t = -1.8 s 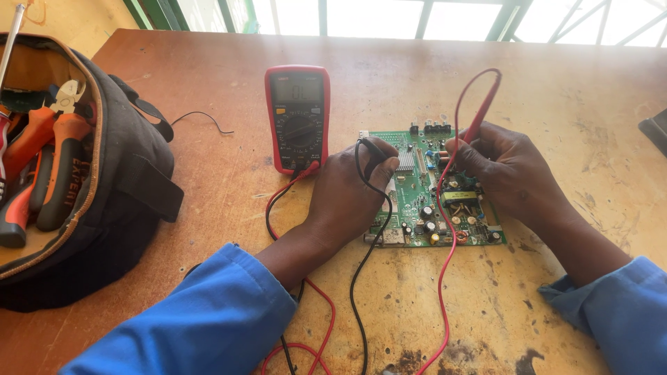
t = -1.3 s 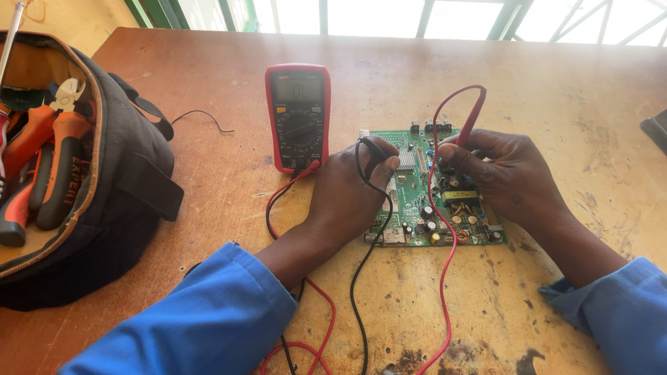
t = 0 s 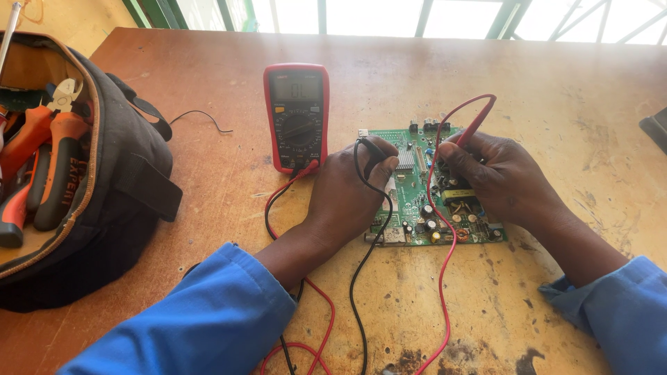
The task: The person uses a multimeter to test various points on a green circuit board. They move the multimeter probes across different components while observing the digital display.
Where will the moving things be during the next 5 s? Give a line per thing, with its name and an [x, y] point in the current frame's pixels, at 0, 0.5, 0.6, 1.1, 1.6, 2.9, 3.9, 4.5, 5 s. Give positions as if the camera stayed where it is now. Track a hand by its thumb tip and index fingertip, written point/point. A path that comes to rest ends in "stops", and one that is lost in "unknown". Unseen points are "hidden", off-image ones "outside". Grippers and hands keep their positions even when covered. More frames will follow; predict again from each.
red multimeter probe: [467, 134] [469, 134] [469, 134] [474, 136] [480, 139] [488, 142] [477, 146] [470, 153] [474, 160]
right hand: [443, 147]/[442, 167] [446, 147]/[444, 168] [445, 147]/[442, 168] [448, 147]/[441, 165] [451, 147]/[445, 167] [463, 151]/[456, 167] [450, 150]/[434, 147] [449, 159]/[434, 149] [447, 162]/[439, 157]

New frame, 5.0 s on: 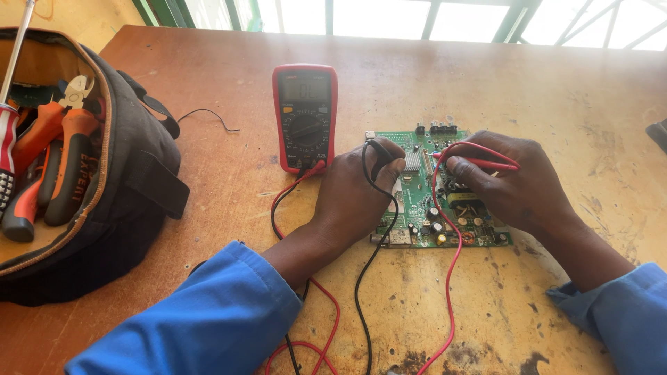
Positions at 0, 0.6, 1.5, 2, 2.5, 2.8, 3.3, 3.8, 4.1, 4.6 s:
red multimeter probe: [479, 162] [476, 166] [475, 168] [475, 167] [471, 155] [461, 151] [455, 155] stops
left hand: [400, 161]/[402, 161] [391, 151]/[394, 144] [389, 147]/[394, 137] [384, 149]/[390, 138] [387, 145]/[382, 126] [387, 142]/[383, 130] [383, 144]/[383, 137] [385, 147]/[388, 141] [387, 148]/[389, 143] [392, 149]/[394, 149]
right hand: [452, 163]/[444, 158] [444, 166]/[442, 166] [441, 171]/[444, 168] [443, 168]/[443, 167] [457, 151]/[438, 141] [444, 157]/[446, 146] [444, 160]/[428, 141] [442, 161]/[424, 143] [446, 162]/[426, 143] [448, 158]/[432, 141]

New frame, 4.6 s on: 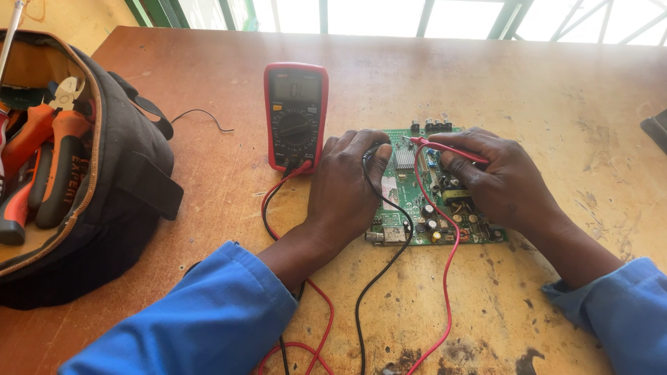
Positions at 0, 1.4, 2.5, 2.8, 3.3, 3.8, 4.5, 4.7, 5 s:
red multimeter probe: [451, 150] [451, 145] [471, 149] [472, 149] [472, 152] [476, 151] [477, 148] stops
right hand: [443, 155]/[427, 139] [446, 145]/[432, 143] [445, 145]/[440, 151] [443, 146]/[439, 150] [439, 148]/[440, 156] [443, 145]/[447, 170] [447, 146]/[447, 158] [445, 147]/[446, 160] [447, 147]/[448, 168]

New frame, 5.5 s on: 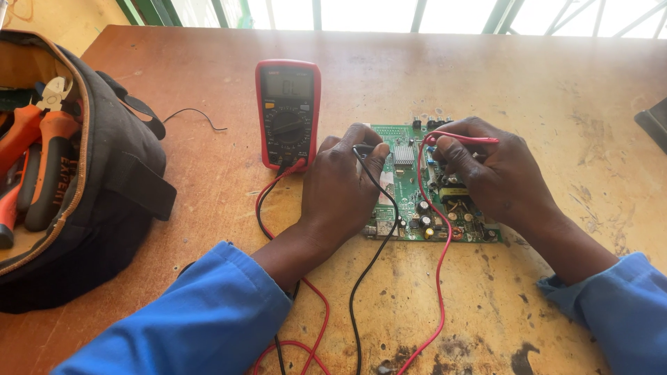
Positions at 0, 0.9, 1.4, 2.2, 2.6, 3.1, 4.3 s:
red multimeter probe: [466, 141] [465, 145] [472, 148] [475, 154] [469, 155] [453, 124] [440, 132]
black multimeter probe: [365, 149] [365, 150] [365, 151] [366, 150] [370, 153] [375, 164] [365, 164]
left hand: [384, 147]/[379, 152] [382, 148]/[379, 152] [384, 147]/[379, 152] [385, 147]/[379, 151] [390, 148]/[386, 150] [390, 165]/[387, 162] [385, 157]/[383, 164]
right hand: [442, 142]/[432, 142] [435, 146]/[437, 146] [439, 144]/[444, 165] [435, 148]/[438, 164] [442, 173]/[432, 168] [435, 146]/[434, 162] [422, 147]/[423, 164]

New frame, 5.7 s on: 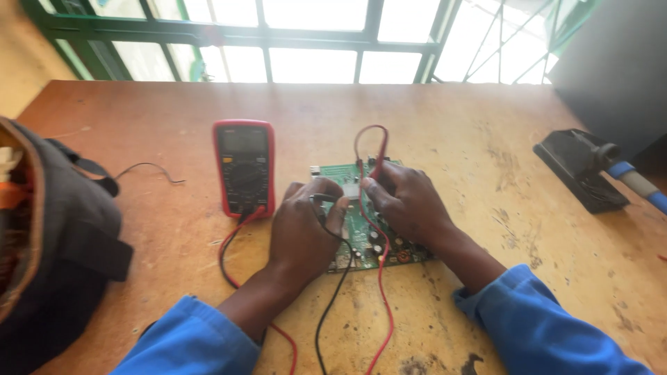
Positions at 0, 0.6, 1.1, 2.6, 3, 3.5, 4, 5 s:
red multimeter probe: [377, 167] [385, 178] [388, 182] [386, 181] stops
right hand: [364, 182]/[368, 189] [370, 186]/[365, 192] [368, 186]/[363, 194] [365, 185]/[360, 194] [364, 189]/[357, 197] [365, 188]/[362, 191] stops

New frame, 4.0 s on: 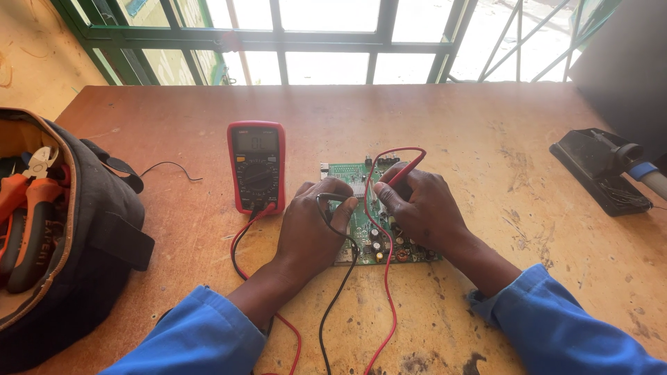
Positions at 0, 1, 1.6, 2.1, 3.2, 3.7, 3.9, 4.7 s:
red multimeter probe: [397, 178] [394, 180] [396, 180] [418, 161] [408, 169] stops
black multimeter probe: [333, 198] [333, 196] [334, 197] [332, 192] [326, 187] stops
left hand: [351, 195]/[351, 196] [351, 194]/[351, 194] [351, 194]/[352, 194] [349, 190]/[349, 191] [346, 176]/[346, 181] [347, 181]/[349, 182] stops
right hand: [380, 181]/[378, 187] [377, 187]/[374, 190] [379, 185]/[374, 188] [390, 163]/[386, 169] [382, 174]/[381, 169] stops

